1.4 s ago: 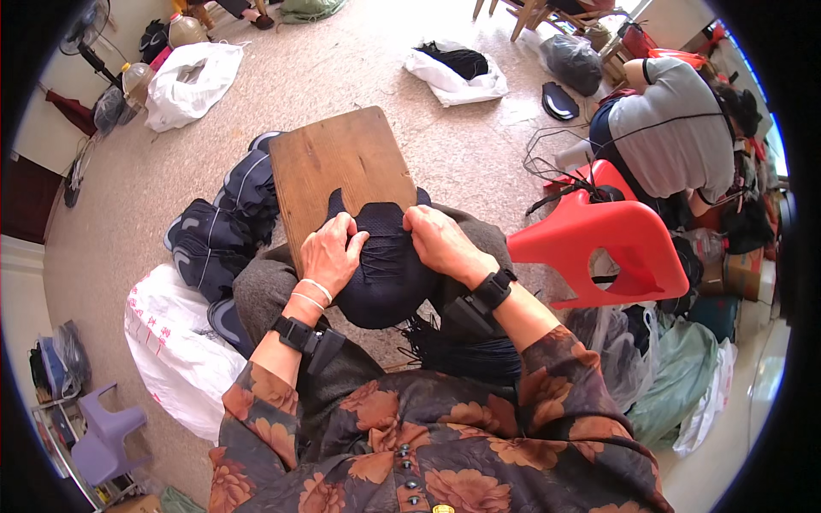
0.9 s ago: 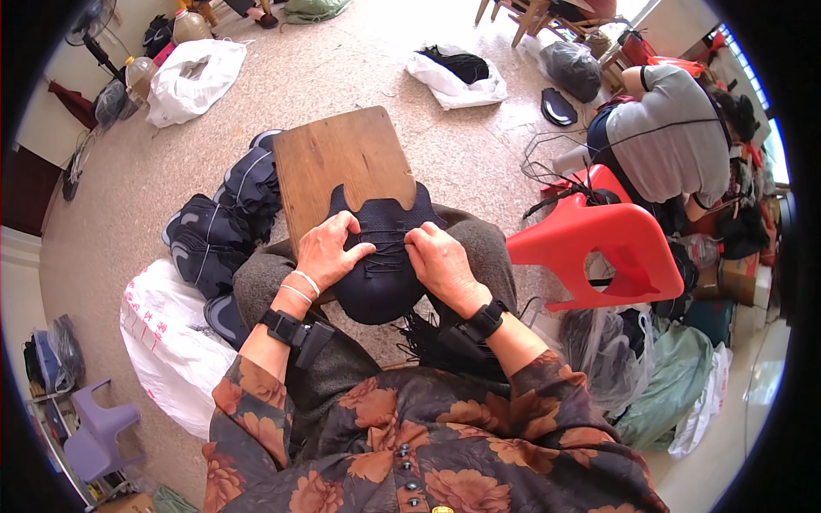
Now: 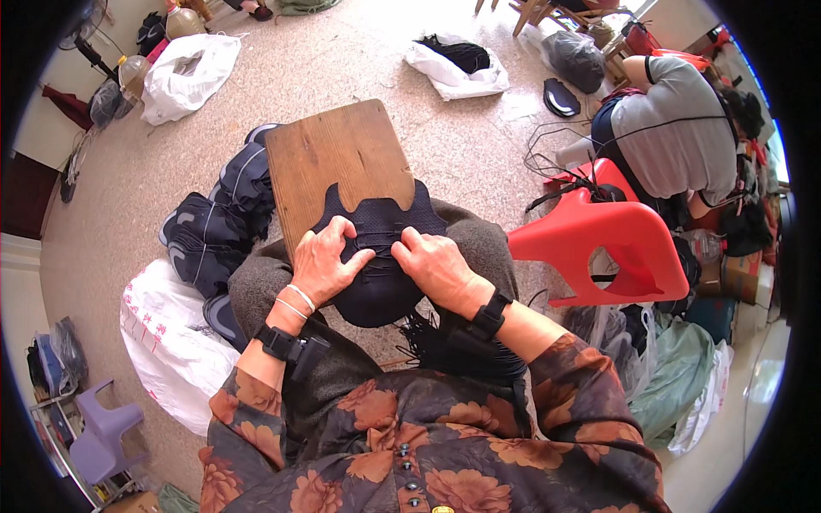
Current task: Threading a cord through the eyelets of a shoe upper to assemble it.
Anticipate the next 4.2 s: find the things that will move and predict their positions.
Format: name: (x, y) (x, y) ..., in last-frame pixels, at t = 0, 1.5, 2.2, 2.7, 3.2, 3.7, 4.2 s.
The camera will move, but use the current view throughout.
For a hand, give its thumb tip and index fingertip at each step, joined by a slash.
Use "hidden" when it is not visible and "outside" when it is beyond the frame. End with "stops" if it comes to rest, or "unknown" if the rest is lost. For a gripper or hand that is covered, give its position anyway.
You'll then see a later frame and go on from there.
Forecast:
left hand: (371, 260)/(349, 237) (351, 253)/(352, 238) (371, 257)/(363, 255) (364, 261)/(357, 256) (360, 271)/(341, 262) (326, 250)/(301, 248) (348, 248)/(347, 253)
right hand: (407, 260)/(406, 254) (377, 257)/(371, 250) (423, 264)/(413, 245) (419, 260)/(414, 246) (396, 270)/(394, 261) (406, 269)/(403, 248) (405, 275)/(405, 250)

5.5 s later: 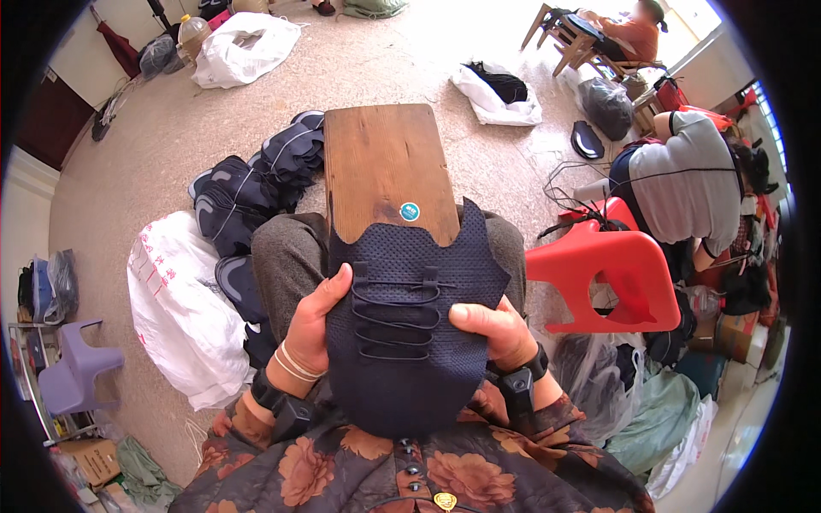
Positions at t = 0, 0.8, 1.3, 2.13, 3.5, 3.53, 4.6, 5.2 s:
navy shoe upper with black laces: (403, 323) (400, 310) (384, 269) (389, 252) (391, 251) (391, 251) (378, 248) (314, 277)
left hand: (343, 268)/(379, 266) (341, 259)/(371, 254) (345, 227)/(353, 222) (387, 230)/(387, 224) (387, 230)/(383, 229) (387, 230)/(383, 229) (335, 245)/(348, 239) (281, 279)/(290, 269)
right hand: (456, 307)/(428, 276) (454, 281)/(431, 258) (431, 250)/(417, 235) (417, 231)/(409, 226) (419, 235)/(409, 225) (419, 235)/(410, 225) (415, 229)/(402, 212) (350, 247)/(342, 241)

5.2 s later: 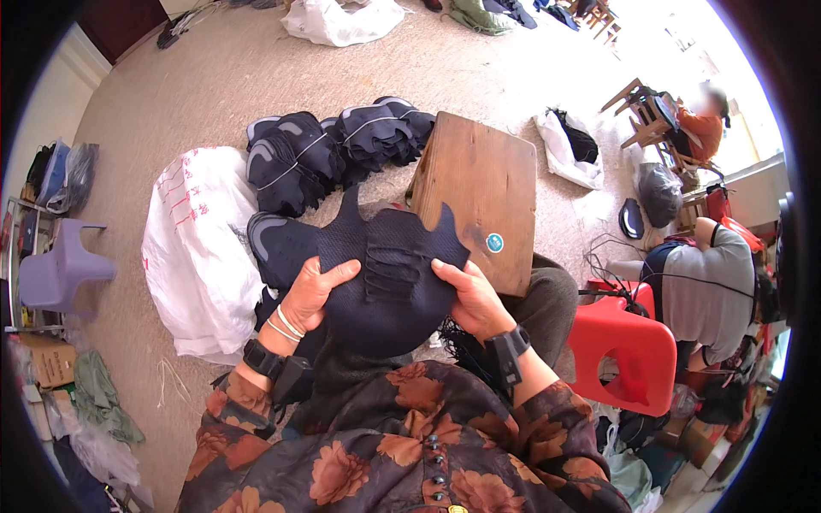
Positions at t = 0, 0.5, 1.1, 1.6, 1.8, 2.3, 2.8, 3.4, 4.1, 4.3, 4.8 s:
navy shoe upper with black laces: (390, 276) (378, 271) stops
left hand: (356, 268)/(366, 259) (338, 237)/(338, 263) (335, 226)/(326, 250) (347, 256)/(347, 267) (346, 258)/(348, 265) (346, 260)/(345, 272) (348, 258)/(345, 274) (346, 260)/(342, 277) (351, 262)/(345, 279) (355, 264)/(352, 277) (359, 265)/(357, 273)
right hand: (438, 260)/(427, 249) (412, 261)/(403, 255) (410, 273)/(404, 263) (404, 277)/(399, 272) (404, 276)/(398, 273) (403, 278)/(399, 274) (404, 277)/(397, 270) (407, 277)/(400, 274) (398, 279)/(395, 271) (373, 279)/(375, 271) (369, 281)/(374, 276)

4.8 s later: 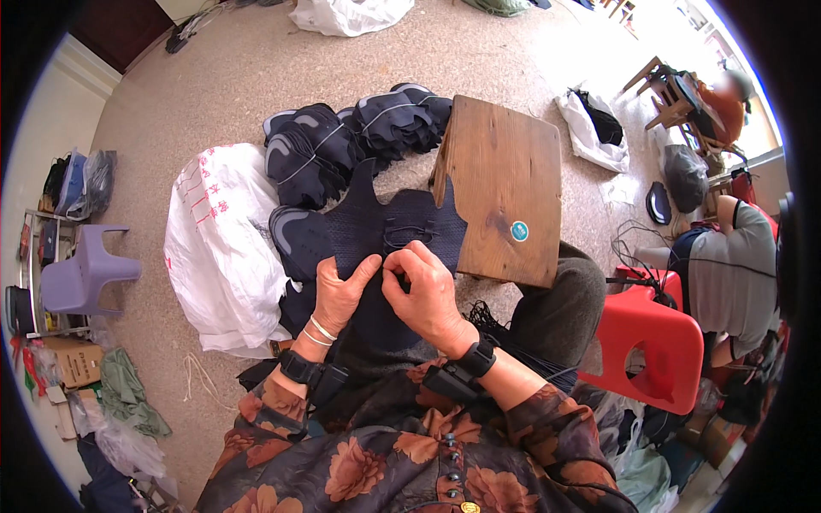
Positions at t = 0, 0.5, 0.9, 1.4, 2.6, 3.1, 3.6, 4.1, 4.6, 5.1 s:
left hand: (378, 257)/(376, 265) (373, 254)/(373, 267) (361, 251)/(356, 270) (364, 256)/(358, 261) (409, 235)/(409, 230) (404, 233)/(402, 228) (400, 233)/(395, 231) (397, 236)/(394, 232) (360, 224)/(357, 227) (362, 232)/(356, 233)
right hand: (389, 274)/(394, 269) (395, 274)/(394, 266) (436, 274)/(451, 252) (424, 273)/(420, 260) (430, 265)/(422, 253) (442, 251)/(436, 235) (437, 240)/(426, 230) (436, 241)/(425, 233) (441, 240)/(430, 230) (428, 253)/(427, 246)

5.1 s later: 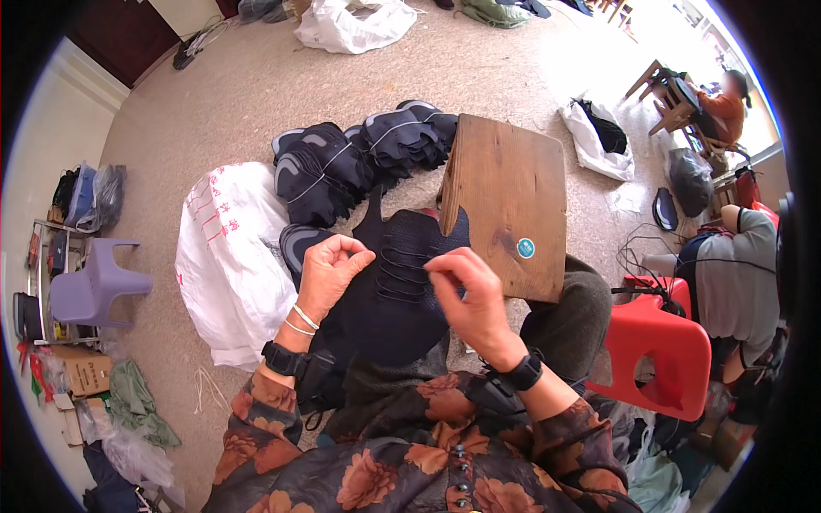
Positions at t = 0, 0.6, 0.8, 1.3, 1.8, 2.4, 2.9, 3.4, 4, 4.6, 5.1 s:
navy shoe upper with black laces: (399, 285) (394, 287) (397, 288) (412, 295) (417, 294) (412, 293) (404, 291) (269, 288) (336, 327) stops
navy shoe upper without laces: (300, 249) (300, 249) (300, 249) (300, 249) (300, 249) (300, 249) (300, 249) (300, 249) (300, 249) (317, 233) (323, 240)
left hand: (372, 252)/(366, 252) (383, 258)/(379, 259) (390, 258)/(382, 261) (388, 258)/(385, 262) (389, 266)/(386, 267) (376, 253)/(373, 259) (373, 284)/(377, 271) (266, 284)/(272, 285) (320, 327)/(316, 335) (303, 258)/(285, 247) (298, 260)/(286, 256)
right hand: (437, 273)/(435, 266) (397, 267)/(398, 258) (419, 264)/(413, 250) (416, 244)/(420, 231) (418, 243)/(423, 234) (464, 310)/(475, 313) (446, 294)/(441, 271) (488, 223)/(484, 198) (502, 230)/(496, 201) (497, 239)/(497, 212) (496, 244)/(496, 217)

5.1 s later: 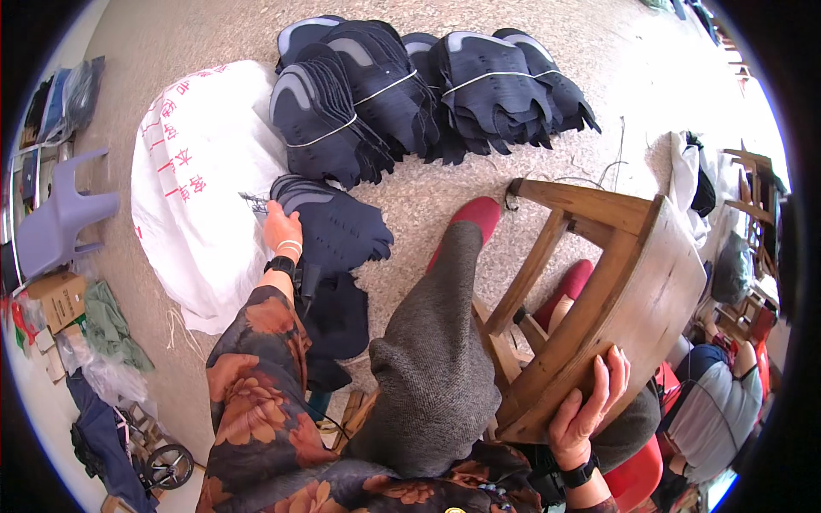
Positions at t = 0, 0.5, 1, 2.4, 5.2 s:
navy shoe upper without laces: (333, 226) (377, 251) (621, 381) (599, 308) (599, 308)
bundle of black cords: (536, 463) (536, 463) (536, 463) (527, 472) (603, 463)
left hand: (293, 211)/(276, 204) (333, 230)/(324, 228) (559, 412)/(562, 412) (532, 468)/(537, 457) (583, 489)/(593, 479)
right hand: (579, 390)/(601, 359) (578, 379)/(599, 349) (617, 428)/(629, 417) (531, 500)/(565, 485) (500, 504)/(499, 503)

